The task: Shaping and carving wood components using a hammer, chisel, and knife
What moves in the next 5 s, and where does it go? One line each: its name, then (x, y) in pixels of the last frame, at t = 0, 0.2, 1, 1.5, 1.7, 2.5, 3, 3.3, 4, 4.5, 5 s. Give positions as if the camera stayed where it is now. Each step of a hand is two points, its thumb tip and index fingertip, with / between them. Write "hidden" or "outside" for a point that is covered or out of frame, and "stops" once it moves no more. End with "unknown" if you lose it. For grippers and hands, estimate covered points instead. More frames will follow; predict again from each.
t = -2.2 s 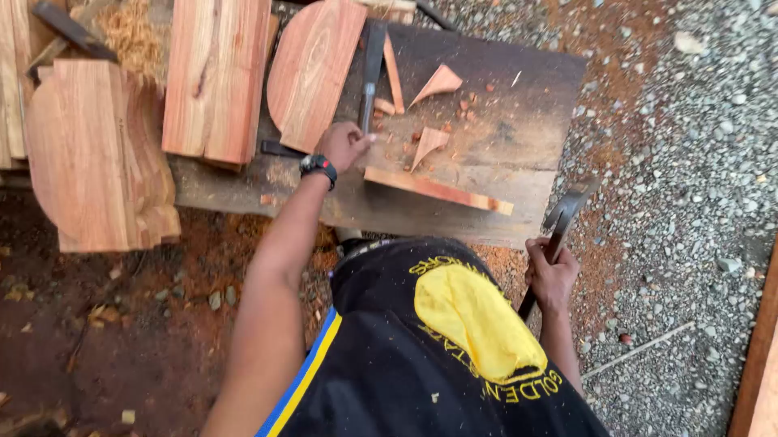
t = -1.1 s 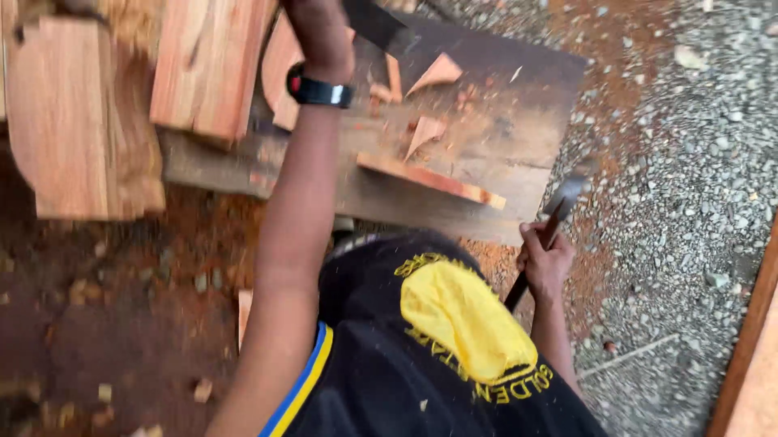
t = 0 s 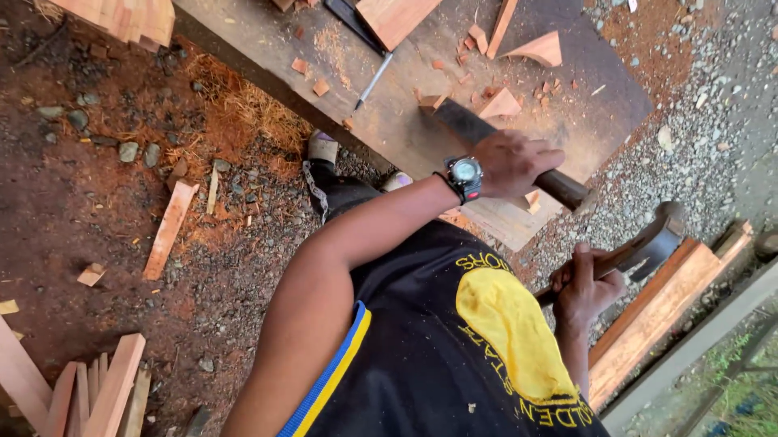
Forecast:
wooden-handled chisel: (511, 155) (465, 103) (532, 156) (521, 164) (518, 173) (521, 164) (522, 163) (521, 165) (521, 164) stops
claw hammer: (614, 260) (580, 231) (526, 214) (599, 238) (622, 269) (602, 287) (578, 242) (605, 285) (574, 258) (585, 254) (591, 254)
left hand: (544, 176)/(549, 169) (482, 135)/(478, 93) (561, 172)/(561, 165) (558, 183)/(555, 175) (557, 192)/(558, 179) (565, 182)/(560, 169) (563, 188)/(568, 166) (557, 189)/(556, 177) (555, 190)/(554, 177) (563, 190)/(555, 173) (561, 182)/(552, 175)
right hand: (581, 245)/(578, 258) (545, 219)/(553, 216) (511, 187)/(521, 192) (573, 218)/(572, 237) (599, 242)/(595, 263) (585, 264)/(577, 288) (551, 231)/(552, 249) (590, 264)/(574, 277) (544, 241)/(543, 262) (554, 239)/(552, 257) (559, 241)/(556, 259)

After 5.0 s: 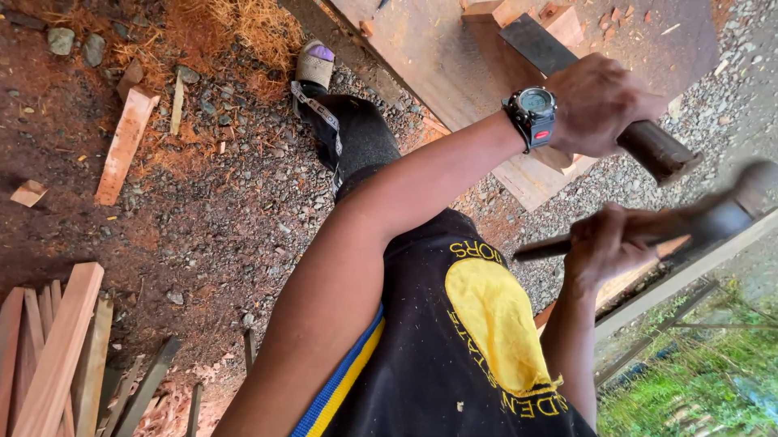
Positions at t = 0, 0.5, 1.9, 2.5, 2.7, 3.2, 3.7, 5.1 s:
wooden-handled chisel: (593, 100) (593, 87) (590, 77) outside (595, 82) (588, 106) stops
claw hammer: (654, 227) (668, 243) (625, 186) (662, 240) (666, 248) (667, 260) (655, 227) (667, 264)
left hand: (644, 135)/(635, 124) (640, 130)/(633, 122) (624, 110)/(611, 99) outside (640, 95)/(638, 92) (638, 144)/(635, 121) (645, 137)/(636, 119) (640, 142)/(631, 125)
right hand: (615, 208)/(608, 228) (650, 224)/(623, 234) (600, 188)/(604, 212) (627, 212)/(632, 227) (631, 219)/(633, 239) (637, 234)/(630, 252) (613, 204)/(641, 208) (652, 231)/(649, 245)

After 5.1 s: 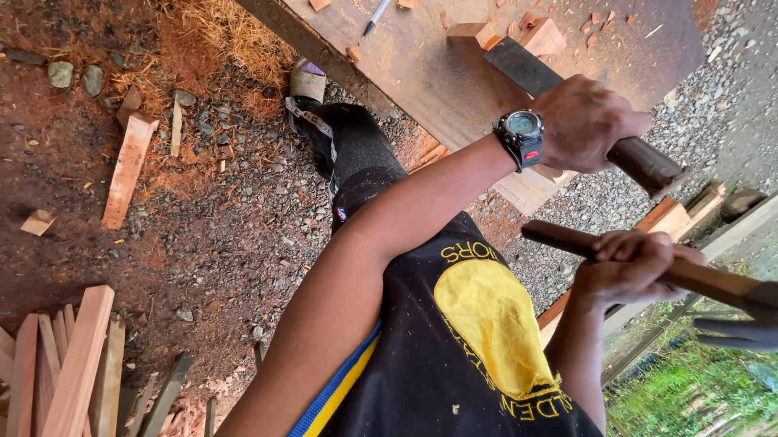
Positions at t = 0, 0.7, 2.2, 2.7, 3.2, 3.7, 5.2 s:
wooden-handled chisel: (581, 119) (590, 107) (566, 65) outside (518, 87) (299, 31) (303, 38)
claw hammer: (669, 269) (679, 254) (612, 183) (561, 151) (562, 167) (585, 86) (574, 131)
left hand: (634, 152)/(624, 137) (633, 137)/(627, 127) (611, 78)/(610, 49) (587, 18)/(574, 9) (569, 99)/(579, 71) (338, 20)/(326, 38) (347, 17)/(338, 24)
right hand: (652, 237)/(649, 251) (649, 221)/(644, 240) (582, 163)/(585, 173) (536, 137)/(547, 138) (551, 145)/(560, 157) (554, 106)/(570, 106) (538, 150)/(546, 143)

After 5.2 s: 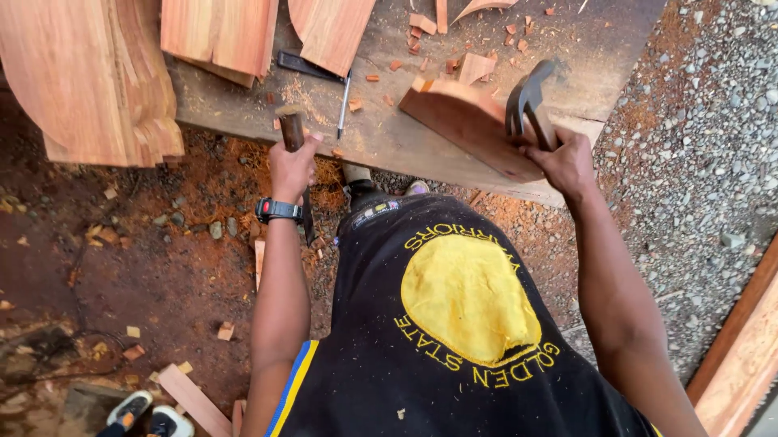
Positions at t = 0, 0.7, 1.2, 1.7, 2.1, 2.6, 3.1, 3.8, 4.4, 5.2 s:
wooden-handled chisel: (297, 164) (369, 150) (326, 122) (390, 120) (553, 71) (527, 106) (550, 108) (569, 123) (494, 136) (500, 121)
claw hammer: (539, 124) (523, 136) (541, 59) (549, 78) stops
arched wooden board: (472, 127) (459, 160) (457, 159) (457, 159) (457, 159) (446, 157) (454, 174) (453, 171) stops
left hand: (316, 139)/(316, 144) (399, 141)/(383, 154) (352, 122)/(339, 129) (425, 127)/(424, 114) (484, 104)/(492, 66) (375, 154)/(377, 134) (391, 180)/(382, 174) (385, 178)/(381, 179) (386, 169)/(388, 175) (387, 160)/(374, 189)
right hand: (521, 151)/(531, 141) (503, 152)/(520, 156) (537, 83)/(547, 68) (487, 112)/(475, 59) (557, 101)/(551, 73) (528, 140)/(537, 127) (540, 145)/(552, 130) (560, 158)/(576, 137) (520, 156)/(512, 137) (523, 117)/(514, 114)

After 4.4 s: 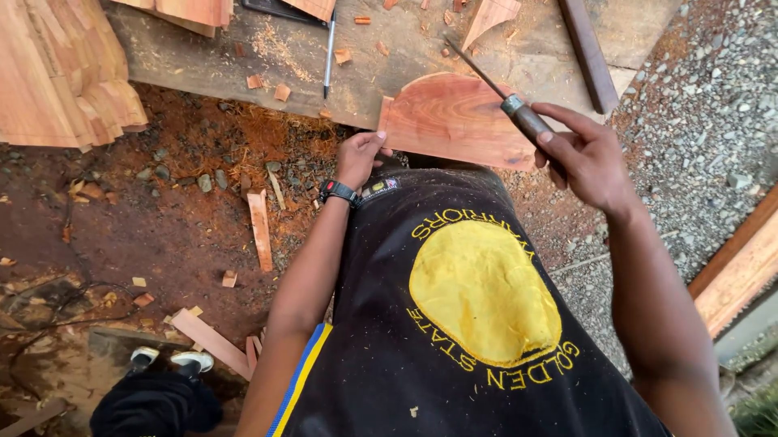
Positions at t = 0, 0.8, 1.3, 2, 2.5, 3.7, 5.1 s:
wooden-handled chisel: (513, 107) (521, 89) (515, 83) (483, 73) (486, 59) (541, 76) (623, 140)
left hand: (384, 133)/(387, 138) (385, 123)/(372, 154) (387, 124)/(373, 157) (387, 128)/(385, 153) (386, 126)/(369, 157) (393, 136)/(382, 161) (384, 138)/(372, 155)
right hand: (541, 134)/(534, 108) (550, 88)/(539, 78) (536, 82)/(528, 76) (492, 83)/(482, 78) (492, 53)/(490, 60) (549, 72)/(552, 71) (655, 164)/(639, 141)

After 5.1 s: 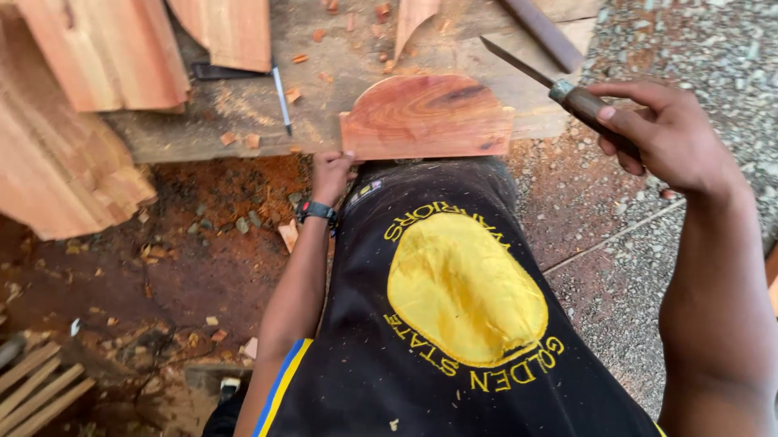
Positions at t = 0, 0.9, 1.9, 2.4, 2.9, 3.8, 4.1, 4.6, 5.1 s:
wooden-handled chisel: (564, 93) (421, 89) (283, 112) (303, 104) (305, 110) (309, 115) (313, 115) (317, 118) (331, 98)
claw hammer: (532, 18) (532, 18) outside outside outside (520, 13) (469, 35) (451, 53) (440, 67)
arched wooden board: (425, 119) (410, 118) (390, 143) stops
left hand: (354, 148)/(345, 167) (359, 135)/(367, 149) (296, 77)/(290, 77) (326, 80)/(308, 66) (326, 84)/(309, 87) (326, 84)/(329, 87) (331, 86)/(332, 106) (334, 88)/(327, 87) (343, 79)/(317, 71)
right hand: (603, 111)/(584, 90) (452, 136)/(452, 110) (511, 24)/outside (522, 20)/outside (527, 21)/outside (486, 44)/(485, 25) (433, 78)/(455, 66) (420, 114)/(451, 90) (420, 131)/(441, 97)

